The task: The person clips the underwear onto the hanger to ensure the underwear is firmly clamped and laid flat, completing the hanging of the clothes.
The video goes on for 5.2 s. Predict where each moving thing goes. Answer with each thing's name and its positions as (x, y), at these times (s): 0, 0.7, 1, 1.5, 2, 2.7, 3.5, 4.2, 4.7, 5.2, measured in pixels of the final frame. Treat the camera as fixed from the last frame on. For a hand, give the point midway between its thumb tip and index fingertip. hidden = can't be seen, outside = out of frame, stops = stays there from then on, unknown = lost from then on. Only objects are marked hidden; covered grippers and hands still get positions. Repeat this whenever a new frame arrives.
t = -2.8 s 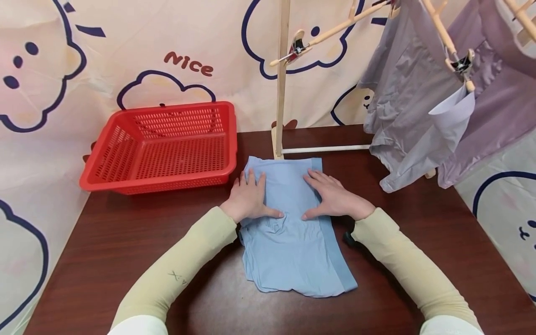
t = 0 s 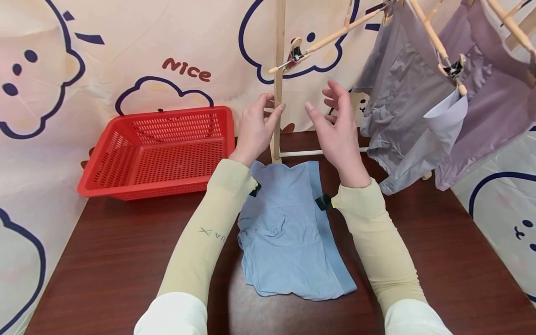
wooden clip hanger: (337, 34) (337, 34) (334, 30) (334, 29) (336, 26) (342, 24) (347, 40) (351, 54) (341, 87) (338, 114)
right hand: (313, 93) (327, 41) (322, 23) (320, 16) (328, 16) (336, 13) unknown

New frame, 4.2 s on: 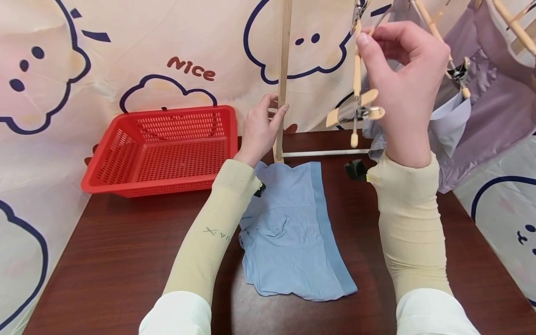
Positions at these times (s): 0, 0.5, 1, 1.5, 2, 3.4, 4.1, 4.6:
wooden clip hanger: (358, 56) (346, 89) (342, 115) (333, 151) (330, 182) (329, 204) stops
left hand: (280, 103) (280, 102) (279, 103) (280, 103) (280, 103) (280, 102) (270, 102) (290, 143)
right hand: (358, 33) (347, 78) (344, 108) (333, 147) (327, 174) (326, 199) (329, 204) (331, 204)

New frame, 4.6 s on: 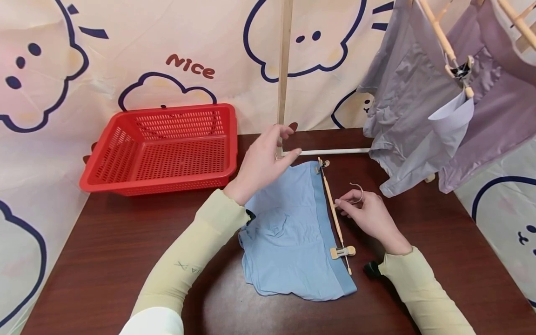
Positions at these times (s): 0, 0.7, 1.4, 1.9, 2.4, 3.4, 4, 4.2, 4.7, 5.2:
left hand: (290, 142) (278, 192) unknown
right hand: (332, 204) (333, 205) (345, 200) (345, 202) (343, 205) (333, 168) (328, 170) stops

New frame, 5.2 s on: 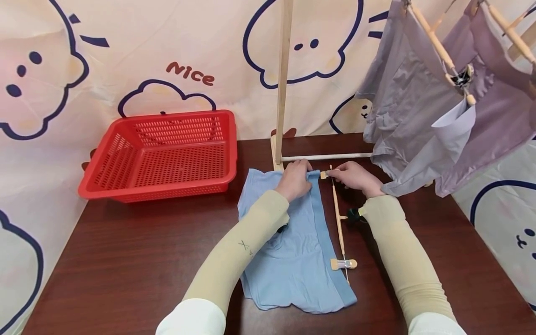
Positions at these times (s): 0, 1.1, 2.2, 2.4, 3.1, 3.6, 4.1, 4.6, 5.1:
left hand: (305, 176) (304, 169) (306, 168) (305, 165) (285, 169) (268, 163) (268, 163) (278, 165) (301, 192)

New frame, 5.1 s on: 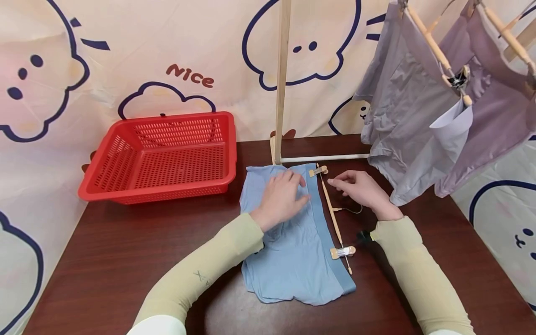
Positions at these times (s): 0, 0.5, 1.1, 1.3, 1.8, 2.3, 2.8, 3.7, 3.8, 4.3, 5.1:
left hand: (301, 193) (312, 244) (333, 292) (336, 296) (339, 290) (333, 278) (324, 271) (325, 259) (325, 258) (332, 260) (336, 257)
right hand: (327, 182) (336, 211) (350, 244) (350, 249) (345, 249) (349, 243) (350, 236) (351, 229) (350, 229) (346, 228) (336, 222)

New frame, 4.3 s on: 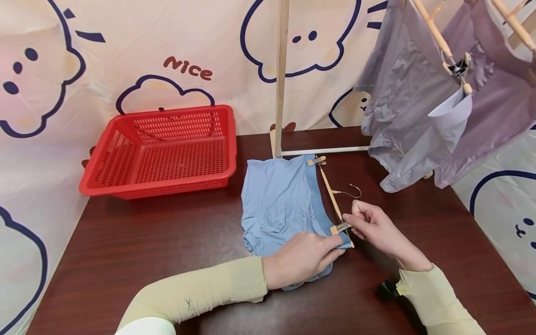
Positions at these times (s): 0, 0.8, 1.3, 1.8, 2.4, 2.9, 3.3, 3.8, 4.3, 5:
left hand: (333, 252) (337, 248) (336, 257) (329, 247) (320, 227) (325, 236) (323, 233) (320, 239) (318, 235) (326, 239)
right hand: (347, 220) (336, 215) (331, 206) (333, 208) (345, 232) (344, 231) (343, 230) (340, 232) (341, 231) (338, 227)

